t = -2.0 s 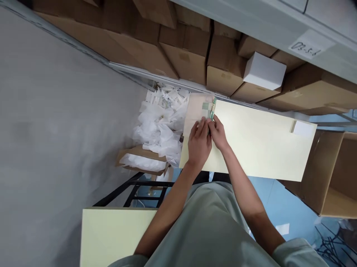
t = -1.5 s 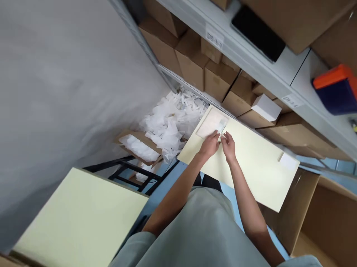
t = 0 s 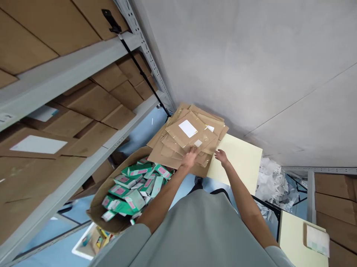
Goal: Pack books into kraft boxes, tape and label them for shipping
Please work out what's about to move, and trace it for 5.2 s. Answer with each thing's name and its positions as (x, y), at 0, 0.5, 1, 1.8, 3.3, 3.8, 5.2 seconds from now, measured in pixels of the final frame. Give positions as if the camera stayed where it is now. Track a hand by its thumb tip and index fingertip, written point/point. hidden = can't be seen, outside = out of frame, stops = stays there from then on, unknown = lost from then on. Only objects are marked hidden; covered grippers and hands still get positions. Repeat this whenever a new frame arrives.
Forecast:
small kraft box with white label: (211, 130) (211, 132) (266, 178) outside outside outside outside
left hand: (195, 157)/(198, 147) (192, 151)/(195, 144) (233, 161)/(232, 156) outside outside outside outside
right hand: (213, 150)/(215, 150) (219, 146)/(222, 151) (297, 223)/(288, 221) outside outside outside outside

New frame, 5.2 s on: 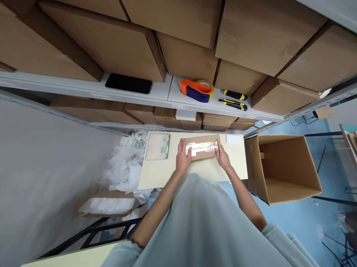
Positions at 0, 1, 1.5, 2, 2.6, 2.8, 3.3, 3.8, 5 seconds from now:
small kraft box with white label: (202, 147) (201, 153) (201, 144) (198, 155) (196, 162) stops
orange and blue tape dispenser: (196, 90) (196, 90) (196, 90) (196, 90) (196, 90) (194, 91) (196, 102) (202, 152) (205, 173)
left hand: (189, 147)/(185, 138) (185, 152)/(182, 143) (188, 142)/(183, 134) (186, 151)/(182, 143) (189, 143)/(190, 133) (194, 109)/(194, 96) (189, 131)/(189, 123) (196, 167)/(196, 162) (194, 175)/(199, 175)
right hand: (216, 149)/(217, 140) (214, 159)/(216, 148) (213, 146)/(214, 137) (212, 157)/(213, 148) (208, 137)/(209, 126) (198, 101)/(199, 89) (198, 113)/(199, 105) (198, 161)/(196, 154) (208, 182)/(205, 178)

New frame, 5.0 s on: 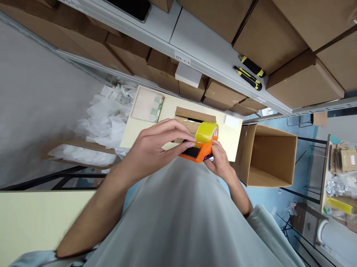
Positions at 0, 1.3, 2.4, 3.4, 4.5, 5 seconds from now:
small kraft box with white label: (192, 122) (192, 122) (191, 129) (201, 132) (201, 132) (194, 133)
orange and blue tape dispenser: (201, 145) (201, 121) (199, 127) (200, 131) (219, 137) (222, 124)
left hand: (192, 141)/(196, 143) (163, 117)/(164, 118) (185, 134)/(178, 117) (190, 141)/(181, 115) (190, 141)/(184, 115) (192, 136)/(193, 110)
right hand: (201, 155)/(199, 150) (198, 128)/(204, 126) (195, 133)/(201, 131) (200, 133)/(201, 130) (216, 139)/(217, 138) (223, 126)/(222, 125)

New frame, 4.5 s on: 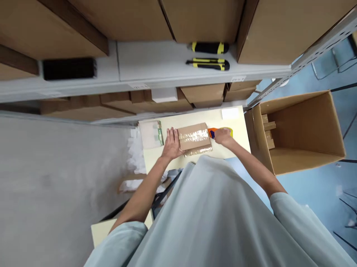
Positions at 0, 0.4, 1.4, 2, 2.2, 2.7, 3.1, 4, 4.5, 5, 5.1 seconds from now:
small kraft box with white label: (194, 139) (186, 143) (178, 143) (189, 140) (189, 141) (184, 129) (191, 139) (184, 136) (186, 142) (187, 138) (186, 137)
orange and blue tape dispenser: (219, 133) (211, 122) (146, 52) stops
left hand: (191, 150)/(176, 129) (189, 146)/(176, 123) (162, 131)/(152, 120) (181, 138)/(171, 139) (175, 140)/(174, 140) (164, 146)/(165, 140) (175, 155)/(176, 147) (159, 145)/(168, 147) (186, 158)/(174, 138) (182, 150)/(177, 136) (181, 150)/(170, 136)
right hand: (214, 139)/(215, 137) (208, 126)/(210, 124) (171, 94)/(173, 77) (198, 135)/(209, 128) (202, 136)/(208, 129) (205, 141)/(209, 132) (207, 143)/(211, 142) (207, 138)/(206, 140) (199, 149)/(193, 127) (201, 138)/(195, 122) (208, 135)/(201, 122)

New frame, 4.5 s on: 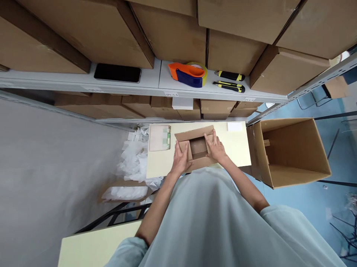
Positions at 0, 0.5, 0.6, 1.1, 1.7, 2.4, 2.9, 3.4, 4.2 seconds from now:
wrapped green and white book: (160, 138) (160, 138) (160, 138) (160, 138) (160, 138) (160, 138) (135, 139) (198, 138) hidden
left hand: (195, 163)/(187, 142) (193, 154)/(190, 141) (192, 154)/(184, 140) (194, 158)/(178, 139) (176, 150)/(173, 140) (154, 140)/(153, 140) (124, 142)/(132, 140) (193, 141)/(193, 138) (190, 161)/(193, 152)
right hand: (208, 155)/(205, 135) (211, 145)/(208, 130) (218, 143)/(213, 131) (206, 147)/(216, 134) (196, 147)/(211, 135) unknown

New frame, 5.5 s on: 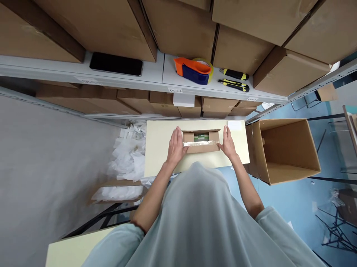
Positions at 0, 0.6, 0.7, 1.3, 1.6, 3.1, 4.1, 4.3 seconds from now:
orange and blue tape dispenser: (194, 71) (194, 71) (194, 71) (189, 69) (189, 68) (180, 152) (208, 148) (210, 143)
left hand: (188, 144)/(180, 128) (186, 142)/(186, 141) (186, 142)/(185, 140) (183, 73)/(187, 73) (178, 74)/(182, 75) (144, 156)/(149, 144) (154, 145)/(155, 149) (168, 140)/(168, 141)
right hand: (219, 142)/(223, 127) (217, 141)/(216, 141) (217, 141)/(215, 141) (194, 78)/(195, 67) (193, 78)/(193, 68) (182, 164)/(183, 162) (209, 158)/(212, 156) (208, 149)/(213, 147)

